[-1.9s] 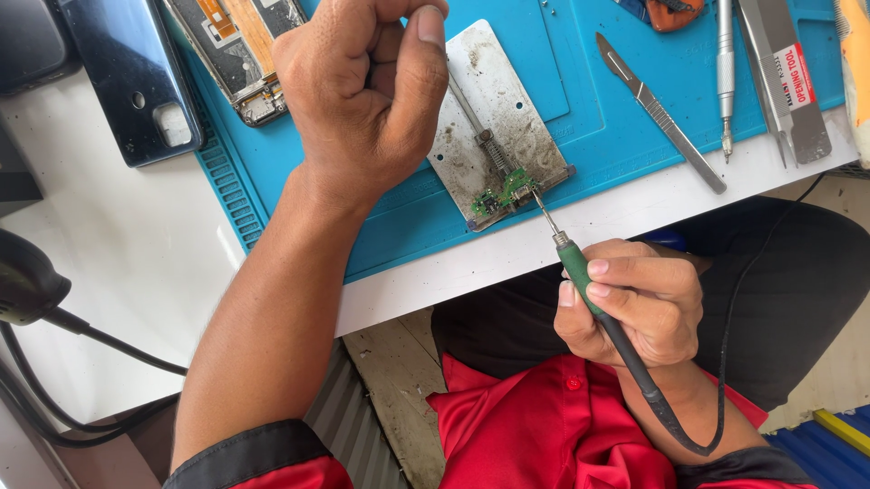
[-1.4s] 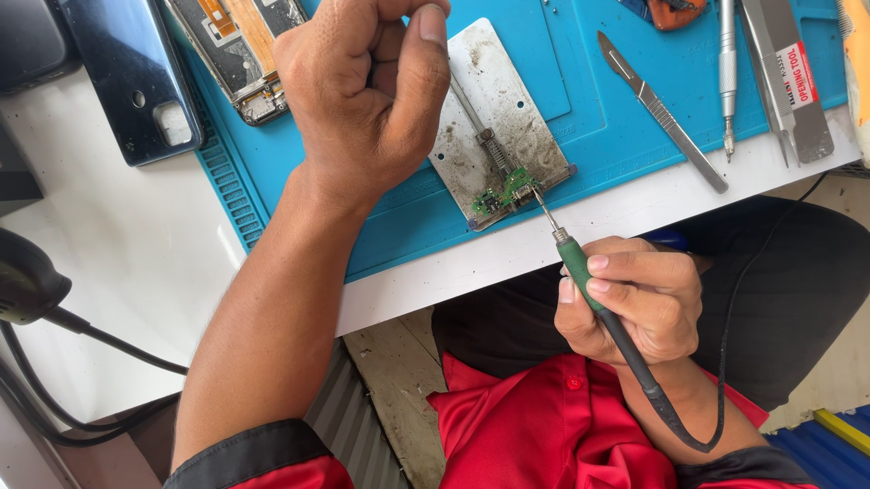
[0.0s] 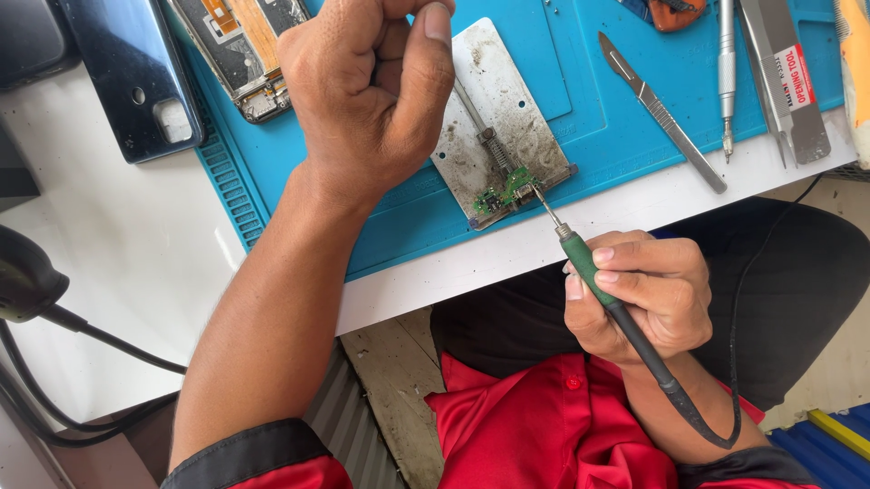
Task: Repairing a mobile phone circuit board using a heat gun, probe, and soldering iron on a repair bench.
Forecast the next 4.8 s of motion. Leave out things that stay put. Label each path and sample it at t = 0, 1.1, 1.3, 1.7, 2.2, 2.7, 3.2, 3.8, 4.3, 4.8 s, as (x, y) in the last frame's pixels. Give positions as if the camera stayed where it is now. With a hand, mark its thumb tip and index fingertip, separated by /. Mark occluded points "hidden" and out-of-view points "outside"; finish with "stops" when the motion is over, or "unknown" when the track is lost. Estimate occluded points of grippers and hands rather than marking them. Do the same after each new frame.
green and black soldering iron: (608, 299) (614, 296) (614, 295) (620, 294) (619, 294) (621, 290) (624, 297) (605, 311) (590, 313) (587, 316)
right hand: (576, 279)/(608, 281) (579, 275)/(611, 276) (582, 273)/(611, 274) (585, 272)/(617, 272) (587, 271)/(616, 272) (585, 267)/(619, 269) (587, 279)/(621, 279) (575, 290)/(605, 290) (560, 287)/(588, 289) (560, 293)/(585, 296)

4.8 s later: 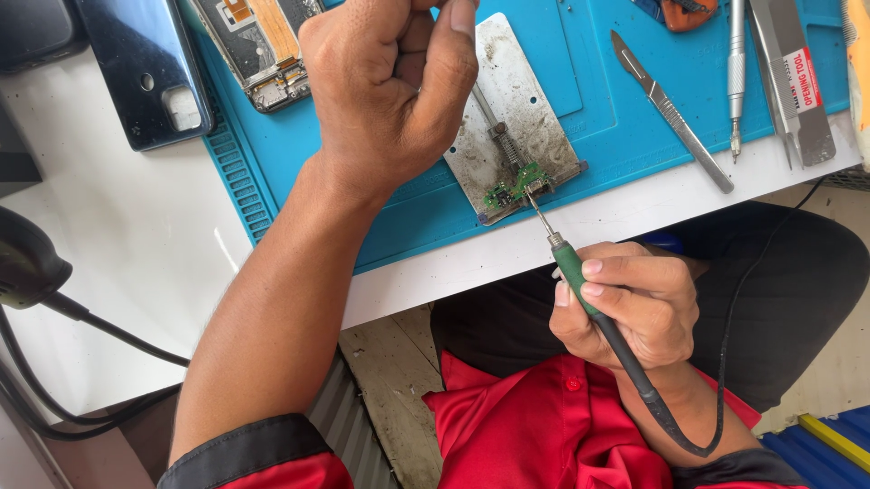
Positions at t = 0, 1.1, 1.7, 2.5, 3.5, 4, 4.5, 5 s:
left hand: (463, 4)/(462, 17) (459, 6)/(446, 39) (461, 8)/(469, 7) (461, 10)/(468, 10) (463, 12)/(462, 22) (467, 12)/(470, 9) stops
right hand: (569, 289)/(594, 291) (566, 282)/(578, 297) (561, 279)/(572, 296) (565, 285)/(579, 301) (561, 279)/(575, 290) stops

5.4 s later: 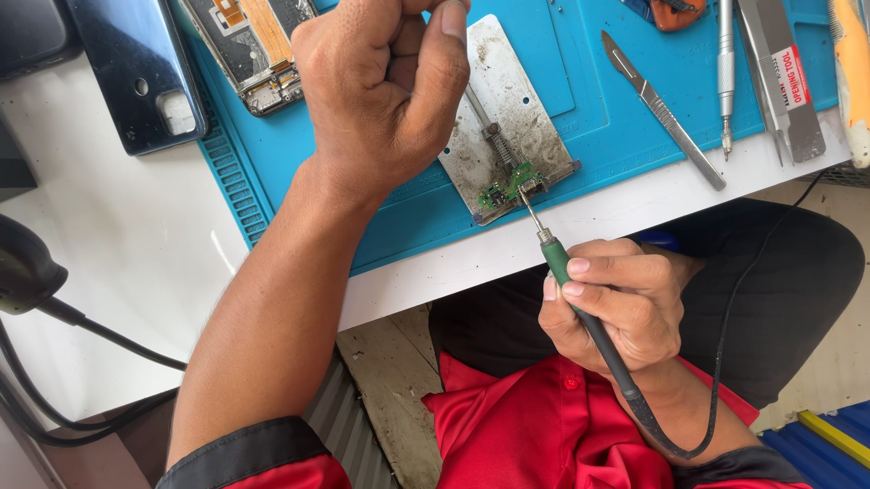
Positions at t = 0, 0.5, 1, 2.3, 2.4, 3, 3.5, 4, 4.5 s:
right hand: (551, 281)/(574, 290) (553, 280)/(578, 287) (556, 281)/(581, 286) (556, 281)/(591, 282) stops

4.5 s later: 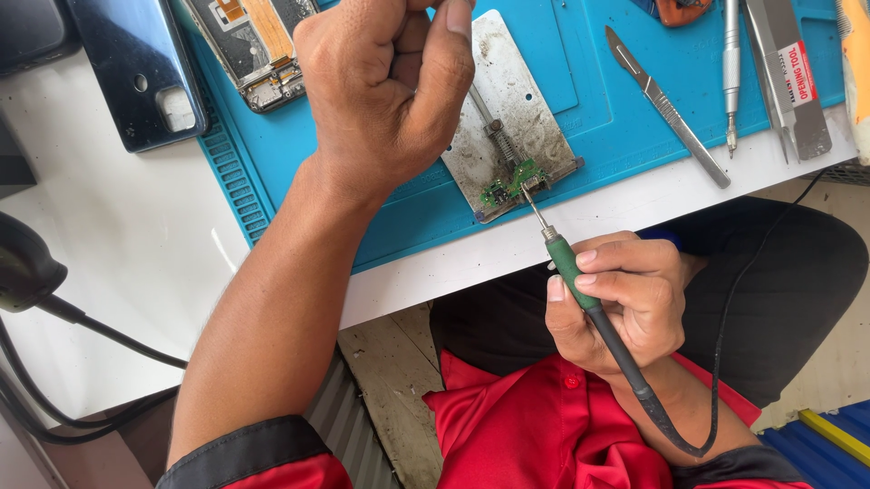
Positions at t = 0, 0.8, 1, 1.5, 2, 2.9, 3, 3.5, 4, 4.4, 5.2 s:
left hand: (459, 4)/(458, 16) (462, 8)/(465, 9) (460, 3)/(455, 23) (460, 6)/(459, 21) (458, 4)/(453, 22) (460, 4)/(436, 43) (460, 2)/(448, 34) (457, 7)/(405, 69) stops
right hand: (557, 281)/(592, 280) (555, 280)/(586, 286) (556, 277)/(580, 287) (558, 276)/(574, 292) (559, 279)/(576, 293) (552, 275)/(575, 288) (551, 274)/(575, 288) (554, 278)/(582, 288) stops

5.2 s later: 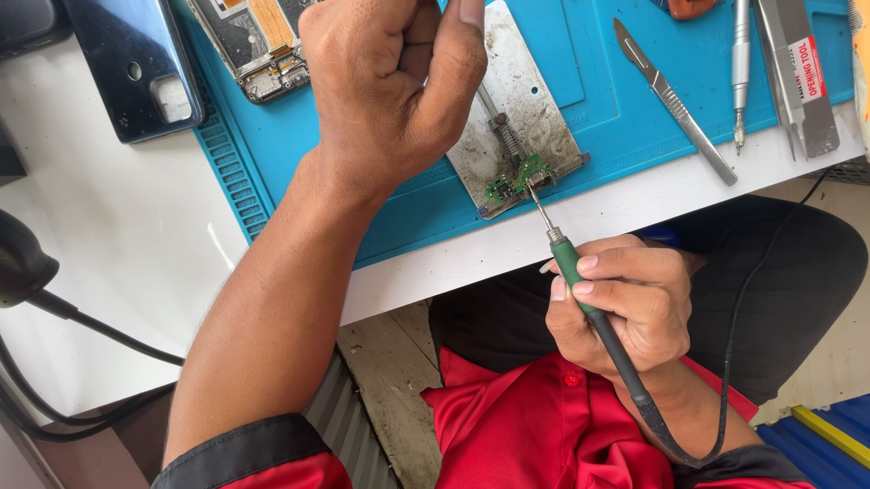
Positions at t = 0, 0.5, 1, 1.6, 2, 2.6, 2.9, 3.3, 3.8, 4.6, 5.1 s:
left hand: outside/(413, 58) (465, 3)/(417, 60) (466, 2)/(412, 65) (469, 5)/(431, 56) (467, 2)/(415, 65) stops

